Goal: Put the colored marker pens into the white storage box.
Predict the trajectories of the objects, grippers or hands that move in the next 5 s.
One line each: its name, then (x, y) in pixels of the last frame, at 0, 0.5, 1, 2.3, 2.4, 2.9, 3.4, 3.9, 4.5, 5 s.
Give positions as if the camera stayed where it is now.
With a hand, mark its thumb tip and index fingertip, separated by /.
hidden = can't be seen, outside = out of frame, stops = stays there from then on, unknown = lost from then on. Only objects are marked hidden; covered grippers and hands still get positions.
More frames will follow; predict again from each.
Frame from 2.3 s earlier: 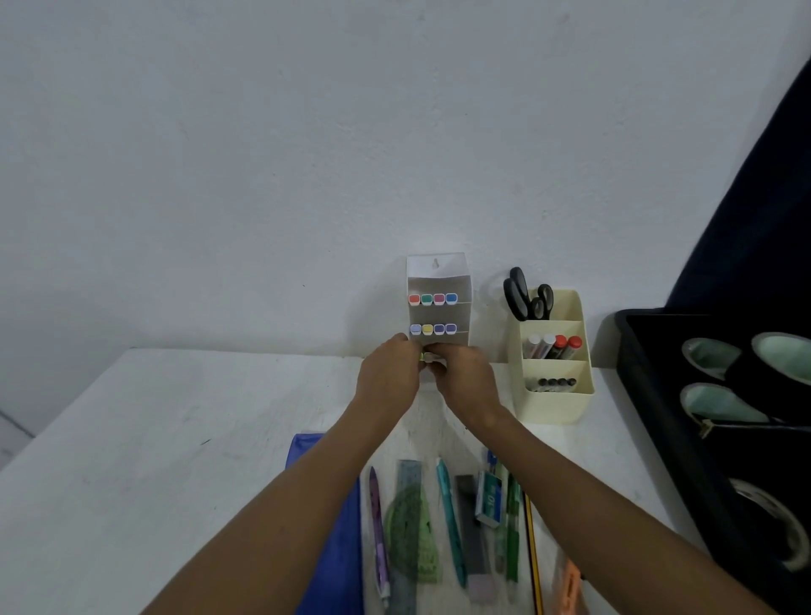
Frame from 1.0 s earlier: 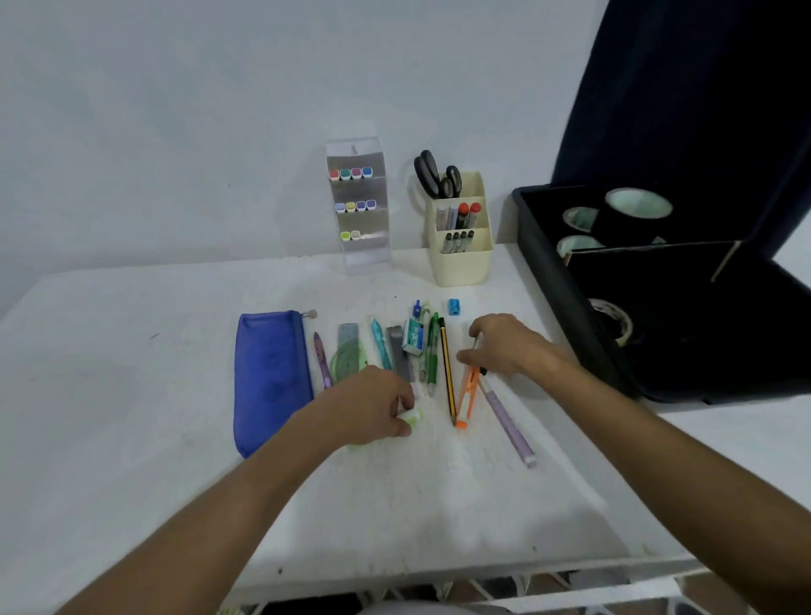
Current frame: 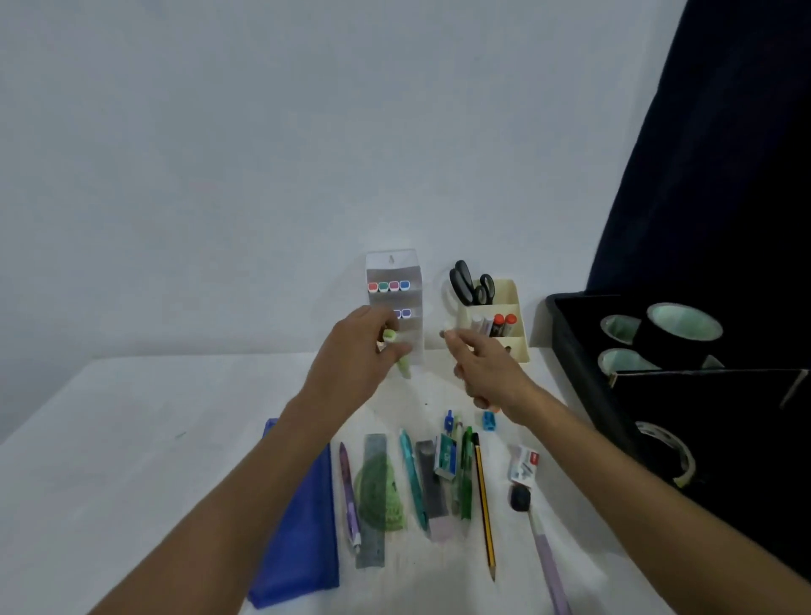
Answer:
light green marker: (397, 350) (392, 326) (395, 338) stops
orange marker: (476, 382) (422, 333) (415, 344) (407, 339) stops
lilac marker: (547, 564) (547, 564) (547, 564) (547, 564) (547, 564) (547, 564) (547, 564) (547, 564) (548, 568) (506, 416)
left hand: (408, 342)/(397, 333) (405, 332)/(399, 318) (405, 336)/(404, 314) (393, 347)/(381, 333) (395, 342)/(387, 333) (382, 400)/(383, 379) (313, 415)/(327, 402) (354, 434)/(360, 419) (381, 430)/(387, 417) (375, 415)/(381, 400)
right hand: (448, 331)/(439, 341) (434, 338)/(417, 343) (411, 347)/(404, 339) (408, 337)/(404, 340) (407, 342)/(402, 335) (436, 395)/(427, 378) (375, 456)/(373, 445) (508, 483)/(526, 480) (533, 531)/(547, 543) (480, 386)/(470, 396)

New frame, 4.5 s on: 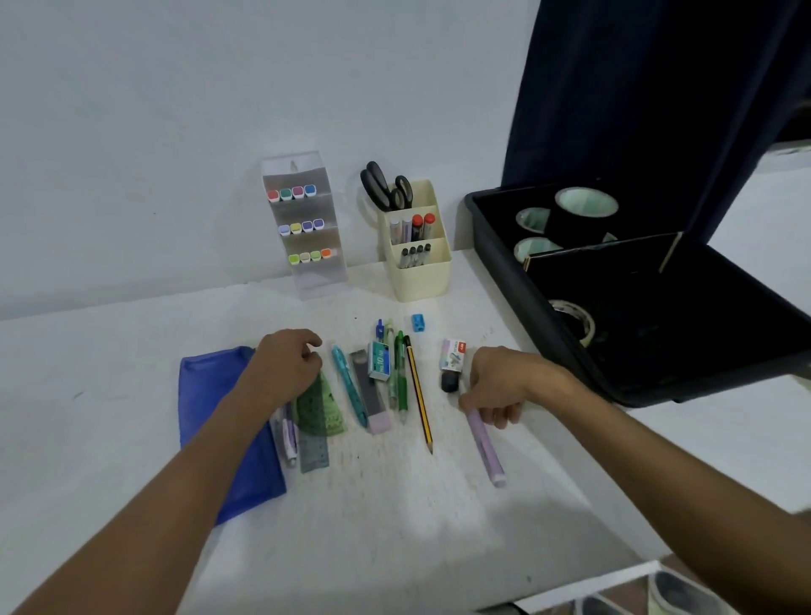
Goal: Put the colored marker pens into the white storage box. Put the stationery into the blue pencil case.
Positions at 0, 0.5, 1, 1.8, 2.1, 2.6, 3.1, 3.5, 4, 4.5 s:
lilac marker: (483, 440) (436, 317) (362, 258) (342, 253) (343, 256) (340, 256) stops
blue mesh pencil case: (231, 431) (231, 431) (231, 431) (231, 431) (231, 431) (231, 431) (231, 431) (232, 432) (202, 416) (354, 390)
left hand: (312, 349)/(317, 337) (304, 336)/(308, 321) (300, 340)/(293, 340) (300, 337)/(298, 329) (302, 336)/(298, 328) (302, 336)/(298, 325) (260, 332)/(247, 310) (206, 417)/(184, 426) (133, 398)/(130, 379) (300, 359)/(284, 352)
right hand: (464, 408)/(477, 415) (403, 284)/(395, 297) (344, 263)/(341, 244) (336, 268)/(329, 253) (333, 255)/(334, 258) (334, 253)/(333, 253) (303, 316)/(296, 292) (251, 412)/(262, 408) (251, 380)/(248, 407) (361, 360)/(350, 352)

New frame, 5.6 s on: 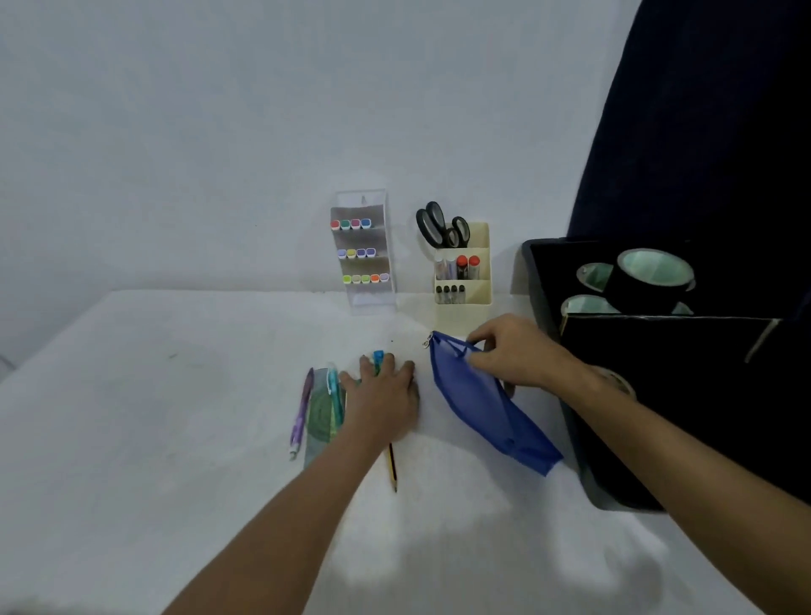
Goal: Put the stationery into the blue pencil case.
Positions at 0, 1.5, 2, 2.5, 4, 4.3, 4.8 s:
blue mesh pencil case: (488, 402) (453, 389) (459, 385) (456, 388) (454, 388) (465, 387) (454, 388)
translucent grey ruler: (318, 421) (311, 387) (438, 369) (448, 381) (451, 383) stops
dark green pen: (380, 397) (380, 397) (380, 397) (380, 397) (396, 327) (448, 372) (457, 364)
yellow and black pencil: (392, 457) (394, 416) stops
left hand: (413, 382)/(407, 362) (317, 397)/(323, 401) (438, 383)/(437, 399) (458, 362)/(445, 385) (398, 339)/(394, 350) (449, 381)/(442, 391) (401, 369)/(398, 366)
right hand: (475, 353)/(465, 337) (457, 346)/(452, 329) (463, 342)/(461, 326) stops

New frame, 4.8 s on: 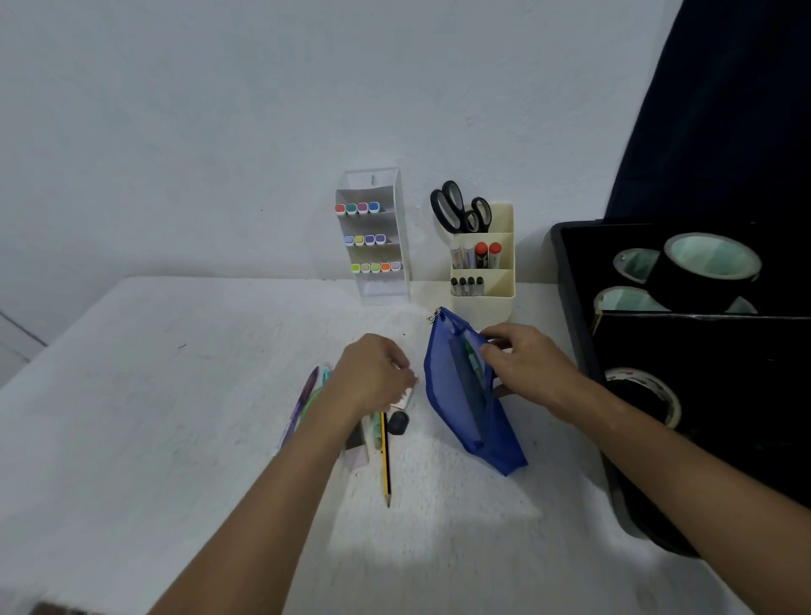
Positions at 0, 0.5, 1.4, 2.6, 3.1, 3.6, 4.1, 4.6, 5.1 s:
yellow and black pencil: (385, 450) (379, 445) (465, 392) (460, 382) (464, 382) (474, 378) (465, 382) (450, 393) (453, 389)
teal pen: (326, 377) (326, 377) (326, 377) (331, 412) (349, 366) (451, 387) (451, 393) stops
purple pen: (300, 406) (300, 406) (300, 406) (300, 406) (300, 406) (300, 406) (296, 412) (292, 417) (315, 383)
left hand: (410, 370)/(408, 367) (383, 449)/(373, 450) (456, 381)/(456, 389) (335, 397)/(319, 406) (360, 356)/(347, 373) (452, 378)/(446, 395) (380, 355)/(383, 359) (306, 384)/(290, 379) (321, 380)/(318, 376)
right hand: (481, 341)/(475, 327) (477, 345)/(473, 328) (485, 342)/(478, 327) (473, 346)/(467, 331) (472, 346)/(468, 329) (476, 345)/(470, 329) (469, 349)/(466, 330) stops

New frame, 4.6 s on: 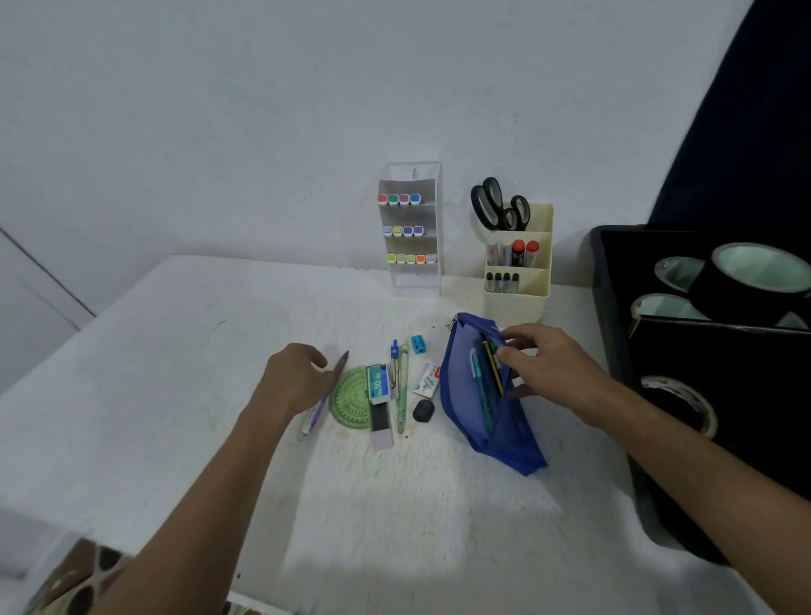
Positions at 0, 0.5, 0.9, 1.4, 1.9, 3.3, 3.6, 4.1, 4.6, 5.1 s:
purple pen: (324, 394) (349, 363) (448, 378) (492, 372) (493, 374) hidden hidden hidden hidden hidden
pale green pen: (403, 391) (403, 391) (403, 391) (403, 391) (411, 411) (516, 363) (511, 368) (509, 368) (514, 367) (518, 375)
blue-topped drawing compass: (394, 364) (394, 364) (394, 364) (394, 364) (394, 364) (394, 364) (394, 364) (394, 364) (415, 354) (509, 341)
left hand: (339, 365)/(323, 359) (353, 362)/(350, 359) (451, 369)/(445, 383) (447, 352)/(452, 347) (406, 379)/(401, 376) (495, 383)/(496, 368) (449, 370)/(457, 354) (402, 344)/(392, 335) (411, 346)/(397, 345) (484, 341)/(485, 356)
right hand: (497, 347)/(495, 328) (498, 345)/(496, 326) (500, 342)/(497, 325) (501, 341)/(499, 325) (501, 342)/(498, 325) (505, 341)/(500, 324) (505, 340)/(499, 325) (506, 339)/(502, 324) (515, 337)/(510, 323) (528, 340)/(517, 333)

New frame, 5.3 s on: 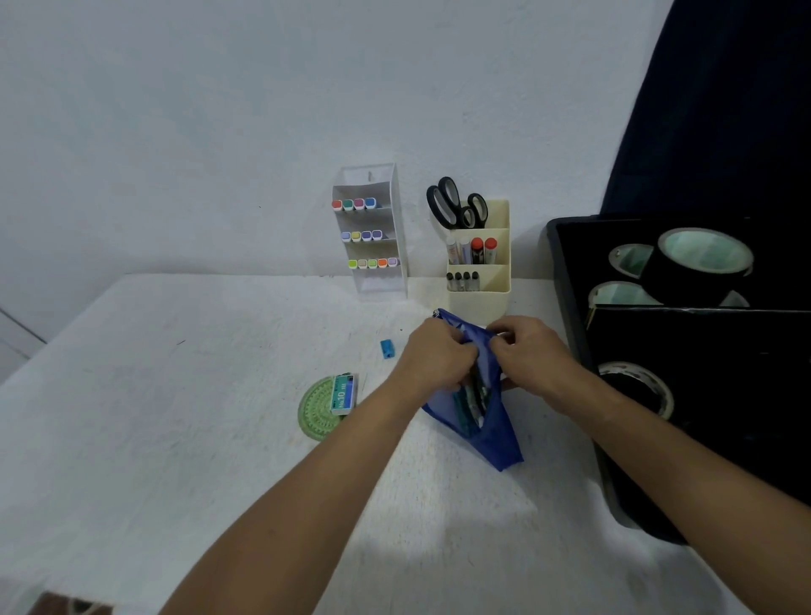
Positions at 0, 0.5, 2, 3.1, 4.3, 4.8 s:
green protractor: (321, 408) (321, 408) (415, 379) (440, 387) stops
left hand: (464, 347)/(467, 364) (360, 351)/(363, 336) (424, 350)/(418, 339) (440, 373)/(426, 366) (396, 380)/(376, 368) (362, 410)/(348, 403)

